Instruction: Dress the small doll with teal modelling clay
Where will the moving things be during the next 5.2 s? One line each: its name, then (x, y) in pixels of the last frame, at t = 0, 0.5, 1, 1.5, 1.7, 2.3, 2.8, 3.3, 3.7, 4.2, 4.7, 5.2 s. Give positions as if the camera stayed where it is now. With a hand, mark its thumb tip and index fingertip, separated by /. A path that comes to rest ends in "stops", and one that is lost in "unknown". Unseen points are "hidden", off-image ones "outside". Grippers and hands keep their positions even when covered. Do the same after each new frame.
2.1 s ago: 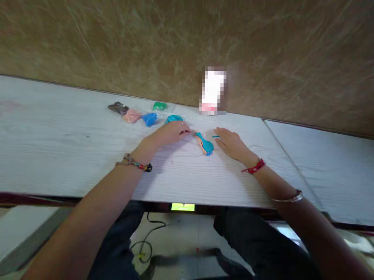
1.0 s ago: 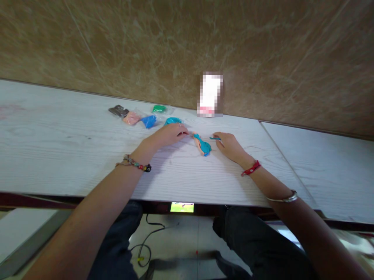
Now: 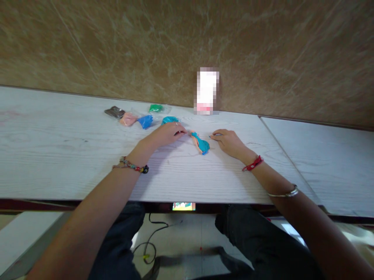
left hand: (184, 134)/(186, 135) (185, 134)/(188, 134) (211, 144)/(211, 141) (210, 142)/(210, 140) (209, 142)/(211, 141) (213, 143)/(212, 141) (215, 144)/(214, 139) (216, 141)/(215, 139) (215, 140)/(214, 142) stops
right hand: (219, 140)/(209, 139) (220, 141)/(209, 138) (219, 141)/(211, 141) (219, 142)/(210, 140) (221, 141)/(210, 138) (224, 141)/(211, 136) (223, 141)/(211, 140) (222, 142)/(213, 141) (225, 141)/(214, 139) (227, 140)/(216, 137) (228, 141)/(216, 138) (232, 139)/(220, 135)

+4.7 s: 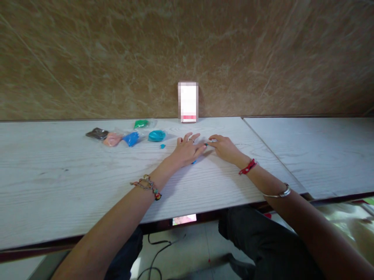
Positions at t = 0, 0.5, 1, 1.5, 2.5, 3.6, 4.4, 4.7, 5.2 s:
small piece of teal modelling clay: (208, 144) (210, 143) (211, 140) (211, 142) (215, 143) stops
left hand: (205, 147)/(206, 147) (205, 147)/(205, 149) (209, 145)/(209, 148) (208, 145)/(208, 144) (211, 146)/(211, 143) (215, 143)/(214, 142) (212, 144)/(211, 145) (212, 145)/(212, 145) (213, 142)/(213, 138)
right hand: (216, 146)/(205, 144) (220, 143)/(208, 141) (223, 142)/(211, 138) (219, 144)/(212, 143) (220, 142)/(214, 142) (223, 142)/(217, 145) (223, 143)/(221, 146) (225, 143)/(220, 144) (223, 143)/(218, 142)

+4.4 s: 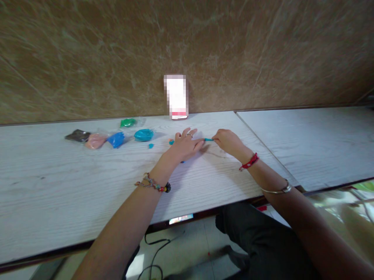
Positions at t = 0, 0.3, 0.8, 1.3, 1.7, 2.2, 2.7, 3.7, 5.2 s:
small piece of teal modelling clay: (208, 140) (209, 140) (210, 139) (205, 139) (202, 140) (204, 140) (201, 139) (201, 144) hidden
left hand: (203, 142)/(203, 143) (203, 142)/(204, 142) (204, 139)/(205, 135) (200, 141)/(200, 142) (197, 140)/(199, 139) (194, 138)/(195, 137) (192, 139)/(193, 141) (172, 128)/(174, 130) (149, 132)/(156, 136)
right hand: (215, 139)/(213, 143) (217, 139)/(213, 141) (215, 140)/(210, 139) (207, 138)/(203, 140) (205, 140)/(204, 141) (206, 140)/(203, 137) (205, 137)/(201, 134) (202, 144)/(197, 145) (196, 145)/(191, 145)

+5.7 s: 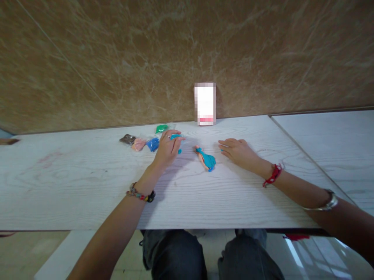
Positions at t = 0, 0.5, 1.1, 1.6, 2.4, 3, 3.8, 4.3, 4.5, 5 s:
right hand: (223, 153)/(218, 150) (224, 151)/(219, 151) (228, 148)/(223, 149) (228, 149)/(225, 150) (230, 148)/(226, 150) (230, 151)/(227, 148) (225, 154)/(222, 154) stops

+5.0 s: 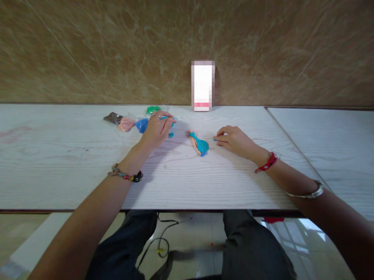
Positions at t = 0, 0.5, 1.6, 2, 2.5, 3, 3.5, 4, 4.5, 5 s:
right hand: (216, 142)/(212, 142) (217, 140)/(211, 139) (219, 142)/(213, 139) (220, 144)/(215, 141) (219, 144)/(211, 140) (219, 141)/(213, 136) (218, 146)/(211, 142) (219, 146)/(211, 139) (223, 144)/(214, 141) (220, 144)/(212, 134)

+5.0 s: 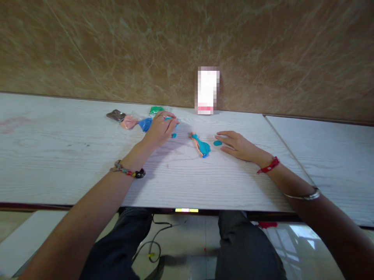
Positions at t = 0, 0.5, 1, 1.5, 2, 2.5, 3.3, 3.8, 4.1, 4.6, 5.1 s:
right hand: (221, 147)/(214, 137) (215, 143)/(213, 145) (214, 143)/(211, 144) (216, 143)/(212, 140) (218, 143)/(215, 142) (218, 143)/(215, 142) (220, 142)/(218, 146) (213, 144)/(209, 144) (215, 143)/(214, 145) (217, 145)/(214, 147) (217, 143)/(218, 144)

